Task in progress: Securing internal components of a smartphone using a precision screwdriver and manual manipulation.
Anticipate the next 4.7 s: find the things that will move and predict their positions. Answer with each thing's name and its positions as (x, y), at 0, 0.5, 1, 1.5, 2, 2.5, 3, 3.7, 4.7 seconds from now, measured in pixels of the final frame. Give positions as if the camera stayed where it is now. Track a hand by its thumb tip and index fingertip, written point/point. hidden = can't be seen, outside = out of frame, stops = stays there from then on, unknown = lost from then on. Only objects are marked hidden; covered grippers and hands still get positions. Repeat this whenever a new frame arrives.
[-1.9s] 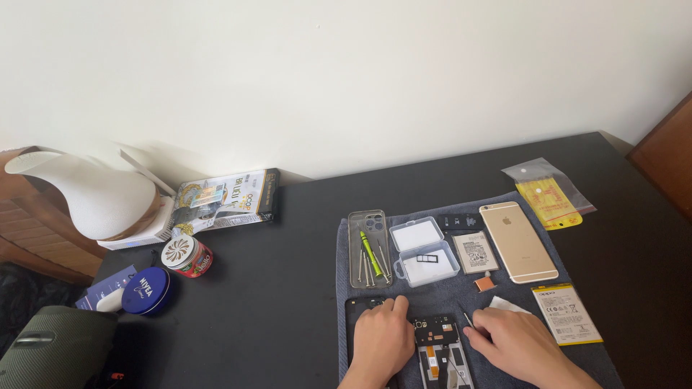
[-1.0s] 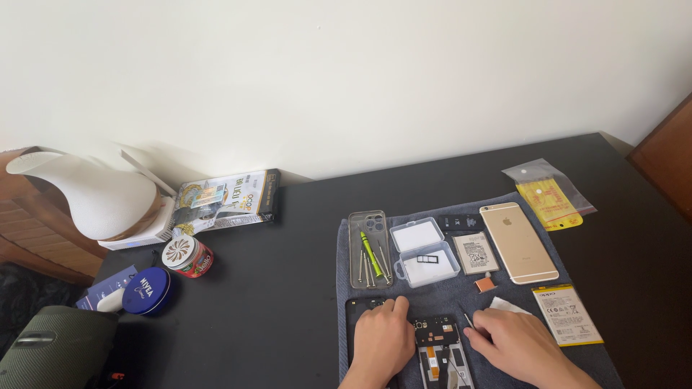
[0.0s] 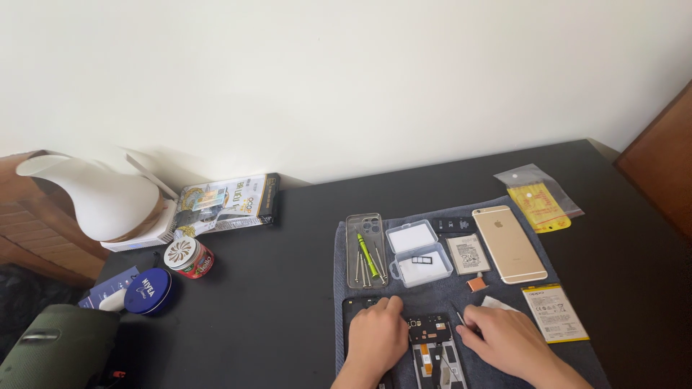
left hand: (395, 321)/(393, 321) (397, 294)/(399, 283) (387, 291)/(399, 292) (403, 279)/(403, 280) (392, 272)/(399, 276) (396, 271)/(401, 274) (400, 273)/(406, 276) (394, 270)/(398, 273) (410, 274)/(409, 274)

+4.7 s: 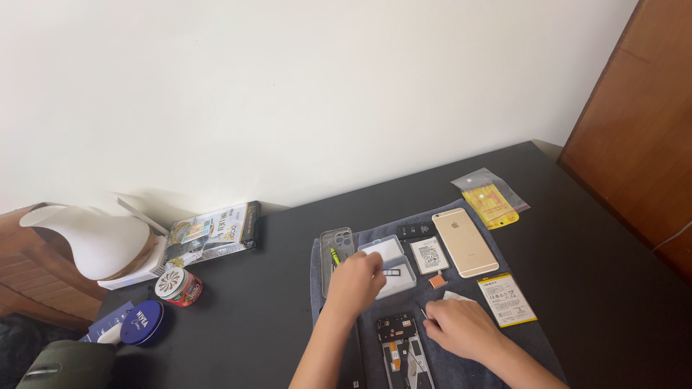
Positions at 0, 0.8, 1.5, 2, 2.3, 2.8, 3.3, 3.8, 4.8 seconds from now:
thin silver precision screwdriver: (425, 316) (406, 323) (405, 326) (415, 318) (420, 301) (416, 291) (414, 293) (413, 297) (411, 299)
left hand: (373, 275)/(373, 275) (379, 333)/(379, 335) (385, 333)/(379, 334) (396, 336)/(394, 337) (404, 324)/(405, 321) (402, 314)/(407, 305) (401, 316)/(407, 310) (397, 317)/(408, 299) (369, 323)/(375, 315)
right hand: (427, 321)/(443, 328) (416, 321)/(411, 326) (421, 325)/(418, 329) (417, 326)/(426, 304) (423, 308)/(430, 286) (418, 300)/(419, 284) (418, 301)/(417, 286) (417, 306)/(417, 291) (414, 309)/(412, 293)

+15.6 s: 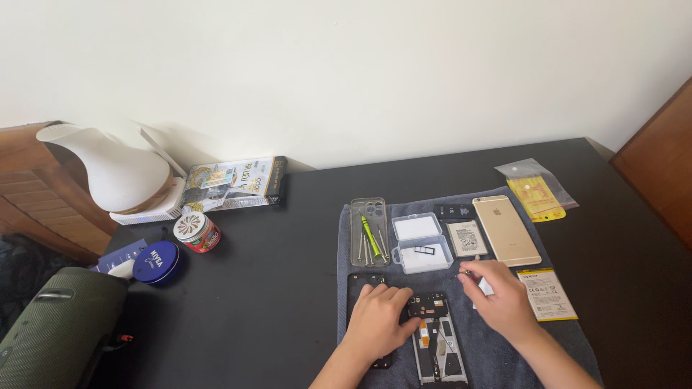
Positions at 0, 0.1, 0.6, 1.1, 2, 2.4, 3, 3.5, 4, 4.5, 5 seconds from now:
thin silver precision screwdriver: (467, 272) (463, 274) (468, 298) (468, 310) stops
left hand: (417, 321)/(407, 302) (416, 321)/(407, 301) (417, 320)/(409, 296) (417, 318)/(411, 296) (410, 305)/(405, 288) (397, 300)/(391, 308) stops
right hand: (464, 279)/(461, 267) (466, 279)/(466, 276) (477, 309)/(485, 314) (478, 299)/(489, 306) (485, 300)/(487, 304) (482, 315)/(490, 321) stops

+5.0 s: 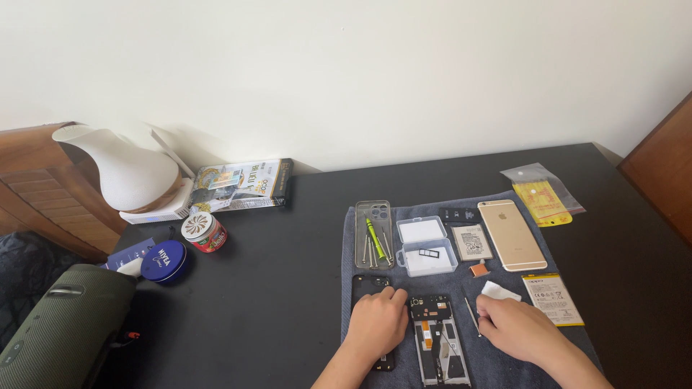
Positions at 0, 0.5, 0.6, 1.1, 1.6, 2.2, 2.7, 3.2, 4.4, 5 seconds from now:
right hand: (485, 320)/(494, 326) (483, 321)/(493, 326) (484, 321)/(493, 326) (484, 321)/(493, 327) (484, 321)/(494, 327) (484, 321)/(493, 327) (484, 321)/(493, 327) (484, 320)/(493, 327) (485, 321)/(494, 324) (477, 321)/(467, 310)

